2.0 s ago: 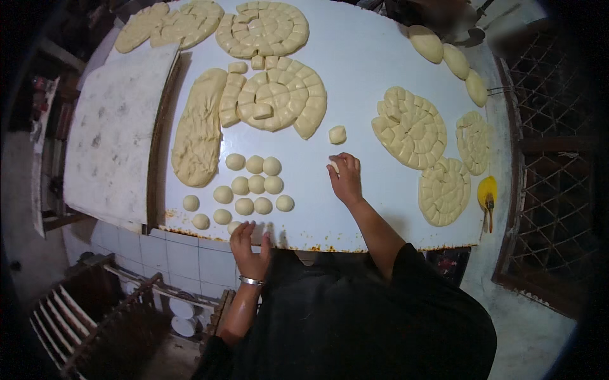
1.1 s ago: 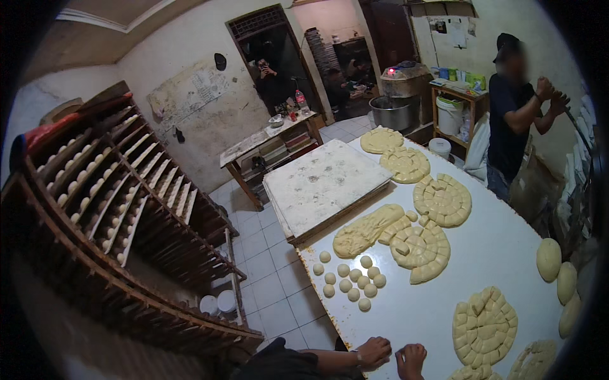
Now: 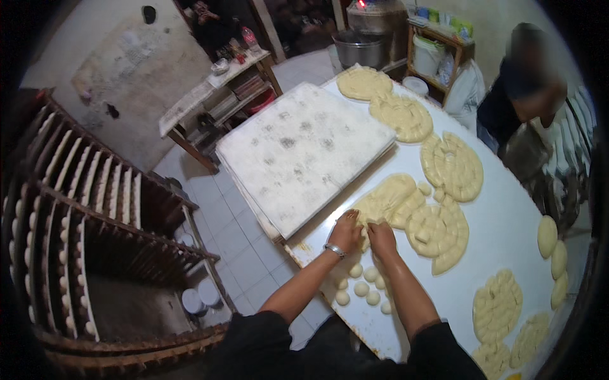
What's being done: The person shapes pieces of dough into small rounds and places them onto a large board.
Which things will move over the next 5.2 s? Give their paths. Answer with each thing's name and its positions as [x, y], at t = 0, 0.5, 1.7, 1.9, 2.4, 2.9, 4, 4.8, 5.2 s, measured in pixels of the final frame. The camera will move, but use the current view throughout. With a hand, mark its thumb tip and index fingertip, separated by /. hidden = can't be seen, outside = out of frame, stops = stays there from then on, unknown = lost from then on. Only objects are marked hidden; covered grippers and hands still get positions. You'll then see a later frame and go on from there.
small dough ball: hidden hidden hidden [400, 322] [361, 310] stops
left hand: [368, 231]/[365, 221] [418, 328]/[409, 326] [407, 331]/[405, 327] [400, 341]/[405, 335] [324, 342]/[321, 334] [275, 367]/[270, 365] [354, 287]/[355, 263] [413, 321]/[421, 317] [415, 330]/[418, 318]
right hand: [382, 233]/[383, 226] [425, 340]/[431, 340] [444, 342]/[443, 331] [379, 332]/[386, 319] [419, 323]/[424, 320] [420, 320]/[424, 316] [436, 296]/[446, 298] [435, 343]/[436, 338] [456, 332]/[462, 329]

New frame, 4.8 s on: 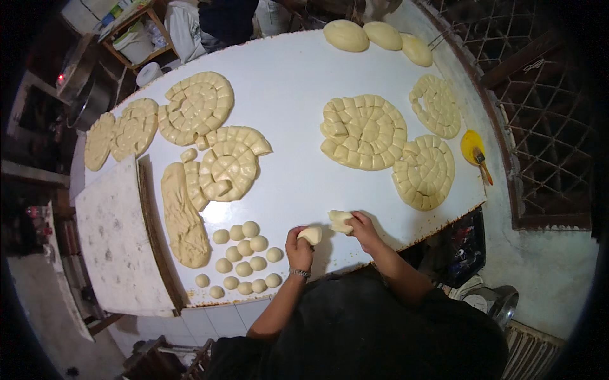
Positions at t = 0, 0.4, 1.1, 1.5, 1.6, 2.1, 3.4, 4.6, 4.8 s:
left hand: [300, 237]/[300, 226] [303, 248]/[293, 237] [335, 242]/[327, 239] [332, 225]/[325, 224] [341, 237]/[336, 234] [324, 222]/[316, 217] [328, 236]/[321, 237] [300, 309]/[294, 307] [314, 271]/[307, 269]
right hand: [343, 220]/[341, 215] [339, 203]/[340, 194] [363, 207]/[366, 200] [362, 189]/[366, 185] [359, 208]/[361, 203] [365, 185]/[369, 178] [369, 193]/[372, 189] [330, 212]/[335, 194] [343, 217]/[346, 206]

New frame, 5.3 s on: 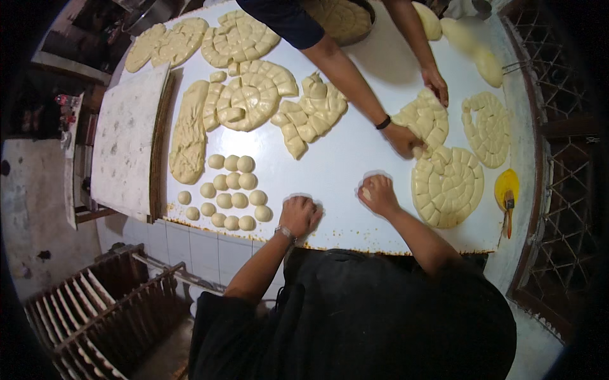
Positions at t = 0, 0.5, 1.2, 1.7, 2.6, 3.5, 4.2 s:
left hand: [319, 212]/[312, 207] [327, 206]/[323, 199] [321, 207]/[324, 201] [215, 150]/[211, 143] [279, 207]/[280, 195] [336, 190]/[327, 187] [331, 200]/[326, 196]
right hand: [348, 198]/[352, 192] [346, 191]/[349, 187] [365, 188]/[362, 175] [249, 149]/[257, 138] [325, 207]/[333, 201] [360, 173]/[364, 174] [363, 194]/[369, 188]

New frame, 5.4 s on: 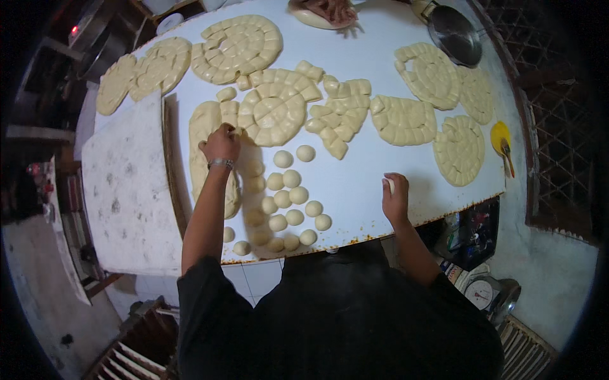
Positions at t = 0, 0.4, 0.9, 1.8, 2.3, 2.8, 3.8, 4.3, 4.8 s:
small dough ball: [242, 248] [242, 248] [242, 248] [242, 248] [242, 248] [242, 248] [242, 248] [242, 243] [146, 97]
small dough ball: [228, 234] [228, 234] [228, 234] [228, 234] [228, 234] [228, 234] [228, 234] [231, 225] [167, 158]
left hand: [232, 137]/[230, 132] [370, 216]/[359, 207] [366, 180]/[355, 176] [359, 200]/[355, 180] [275, 318]/[270, 318] [334, 322]/[330, 324] [244, 302]/[239, 301] [224, 244]/[228, 229] [198, 257]/[205, 244]
right hand: [378, 187]/[379, 182] [383, 204]/[388, 198] [392, 166]/[395, 161] [341, 173]/[346, 157] [382, 206]/[381, 199] [357, 183]/[360, 177] [336, 181]/[344, 164] [247, 253]/[244, 237] [147, 110]/[152, 95]

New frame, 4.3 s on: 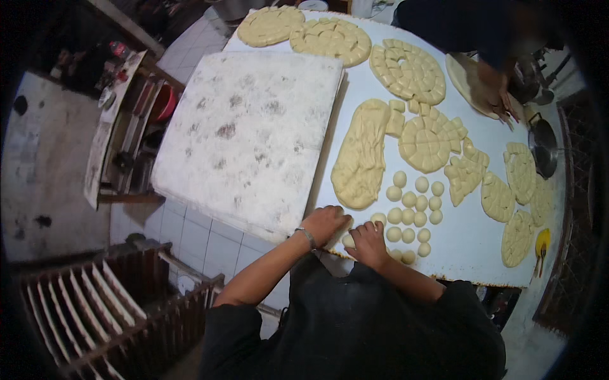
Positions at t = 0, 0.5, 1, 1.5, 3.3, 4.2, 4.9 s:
small dough ball: [349, 240] [337, 62] [327, 67] stops
small dough ball: [345, 219] [316, 128] [287, 53] [274, 62] stops
small dough ball: hidden hidden hidden [420, 173] hidden [295, 65] [295, 65]
small dough ball: [378, 219] [378, 219] [378, 219] [378, 219] [230, 57] [220, 63] [220, 63]
small dough ball: hidden hidden hidden hidden [235, 183] [205, 65] [205, 65]
small dough ball: [375, 241] [375, 241] [375, 241] [375, 241] hidden [371, 246] [369, 124]
left hand: [331, 234]/[343, 222] [318, 234]/[333, 225] [297, 60]/[287, 50] [387, 200]/[394, 198] [223, 189]/[230, 170] [230, 104]/[229, 84] [344, 240]/[359, 231]
right hand: [345, 252]/[351, 236] [326, 72]/[338, 63] [370, 164]/[387, 151] [413, 175]/[421, 168] [231, 69]/[237, 54] [373, 237]/[388, 241] [360, 132]/[375, 125]

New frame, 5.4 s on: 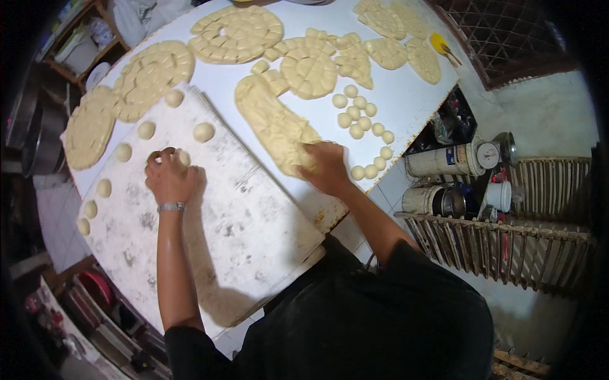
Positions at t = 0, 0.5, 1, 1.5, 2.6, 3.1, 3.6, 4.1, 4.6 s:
small dough ball: [358, 173] [377, 166] [147, 182] stops
small dough ball: [370, 171] [258, 206] [138, 244] [127, 218] stops
small dough ball: [380, 163] [380, 163] [380, 163] hidden [115, 230] [113, 236] stops
small dough ball: [386, 153] [386, 153] [386, 153] hidden [111, 294] [105, 255] stops
small dough ball: [388, 138] [388, 138] [388, 138] [388, 138] [388, 138] [388, 138] [385, 136] [304, 162] [242, 182]
small dough ball: [378, 129] [378, 129] [378, 129] [378, 129] [378, 129] [378, 129] [355, 173] [318, 238] [216, 217]
left hand: [183, 171]/[166, 151] [354, 182]/[359, 174] [149, 252]/[132, 241] [213, 221]/[193, 207] [124, 298]/[109, 295] [106, 261]/[98, 264] [364, 146]/[365, 131] [318, 245]/[304, 232] [217, 220]/[197, 210]
right hand: [294, 173]/[298, 148] [378, 171]/[369, 160] [154, 189]/[150, 169] [355, 184]/[366, 170] [117, 243]/[111, 224] [315, 221]/[328, 199] [374, 145]/[381, 138] [299, 179]/[299, 153] [322, 177]/[330, 158]

